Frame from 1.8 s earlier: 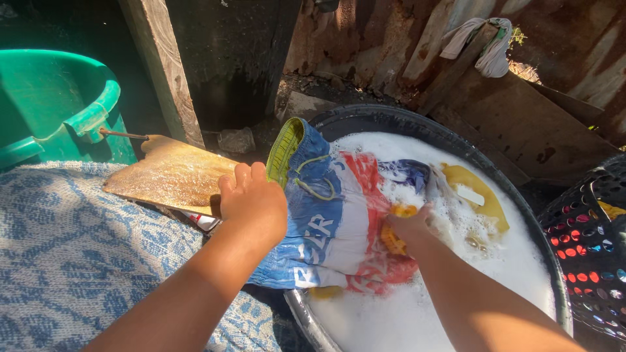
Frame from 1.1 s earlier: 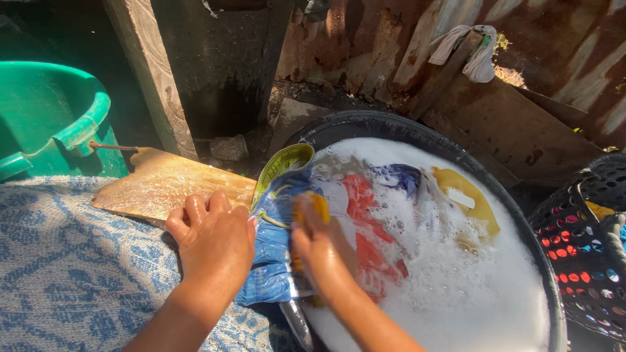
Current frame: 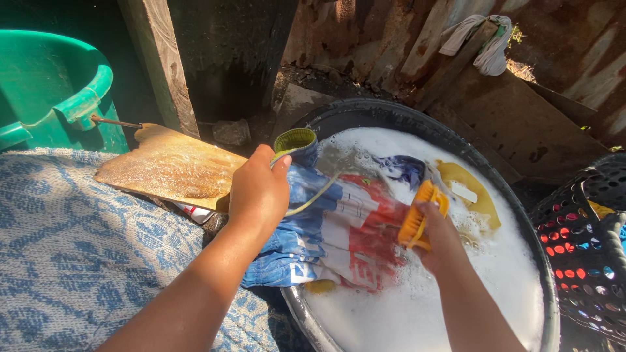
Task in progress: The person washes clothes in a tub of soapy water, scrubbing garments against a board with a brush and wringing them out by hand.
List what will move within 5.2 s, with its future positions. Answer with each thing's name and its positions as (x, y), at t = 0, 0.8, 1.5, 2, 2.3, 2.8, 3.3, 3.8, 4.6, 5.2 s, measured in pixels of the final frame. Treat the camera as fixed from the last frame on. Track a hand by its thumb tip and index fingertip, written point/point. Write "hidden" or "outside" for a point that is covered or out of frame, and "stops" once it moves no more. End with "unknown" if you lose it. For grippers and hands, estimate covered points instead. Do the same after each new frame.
blue, white and red shorts: (328, 230) (317, 224) (315, 221) (333, 232) (354, 233) (318, 234) (316, 230) (315, 239) (379, 223) (338, 270)
orange scrub brush: (423, 215) (373, 218) (370, 210) (416, 249) (299, 202) (322, 205) (382, 218) (368, 206) (466, 195) (488, 285)
left hand: (286, 159)/(273, 167) (267, 188)/(256, 207) (261, 190)/(248, 206) (287, 179)/(272, 179) (277, 204)/(262, 199) (268, 203)/(253, 200) (258, 208)/(243, 203) (263, 216)/(251, 211) (378, 171)/(392, 206) (280, 213)/(266, 209)
right hand: (422, 207)/(421, 206) (363, 203)/(376, 186) (358, 198)/(368, 183) (399, 239)/(430, 234) (302, 215)/(317, 184) (315, 215)/(322, 186) (369, 197)/(381, 183) (359, 185)/(370, 173) (464, 180)/(462, 180) (471, 278)/(518, 297)

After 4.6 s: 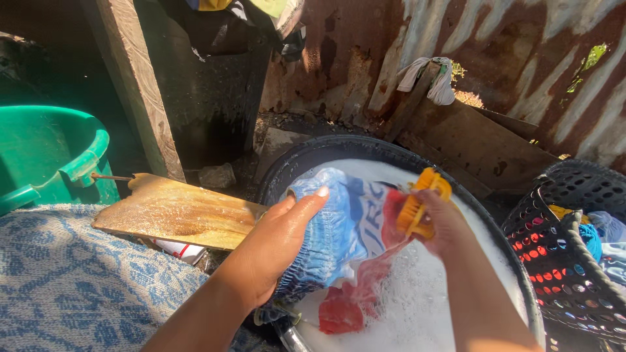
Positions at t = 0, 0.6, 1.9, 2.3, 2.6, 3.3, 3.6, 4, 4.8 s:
blue, white and red shorts: (342, 235) (311, 281) (294, 267) (300, 257) (299, 263) (303, 257) (299, 250) (299, 260) (290, 265)
orange scrub brush: (423, 203) (465, 287) (297, 207) (366, 244) (302, 226) (296, 214) (369, 226) (347, 232) (303, 246)
left hand: (319, 187)/(339, 215) (256, 236)/(245, 234) (241, 223)/(235, 217) (239, 221)/(235, 214) (245, 225)/(242, 219) (248, 220)/(242, 212) (245, 218)/(240, 210) (245, 222)/(240, 213) (244, 227)/(242, 217)
right hand: (417, 191)/(418, 191) (448, 282)/(494, 295) (293, 178)/(310, 189) (324, 223)/(330, 217) (291, 207)/(300, 216) (286, 193)/(295, 206) (338, 194)/(345, 207) (326, 224)/(352, 219) (300, 238)/(307, 219)

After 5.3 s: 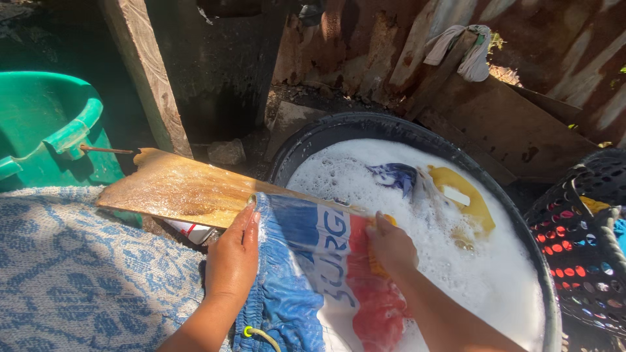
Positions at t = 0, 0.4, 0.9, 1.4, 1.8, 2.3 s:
blue, white and red shorts: (318, 274) (329, 288) (321, 263) (316, 242) (322, 254) (349, 288)
orange scrub brush: (380, 244) (437, 262) (487, 273) (390, 220) (378, 227) (460, 269)
left hand: (258, 218)/(255, 206) (283, 252)/(260, 250) (272, 190)/(263, 198) (262, 187)/(255, 193) (265, 191)/(256, 201) (134, 60)/(155, 55)
right hand: (352, 227)/(357, 210) (411, 259)/(419, 259) (449, 248)/(464, 233) (360, 208)/(362, 196) (354, 207)/(362, 187) outside/(613, 202)

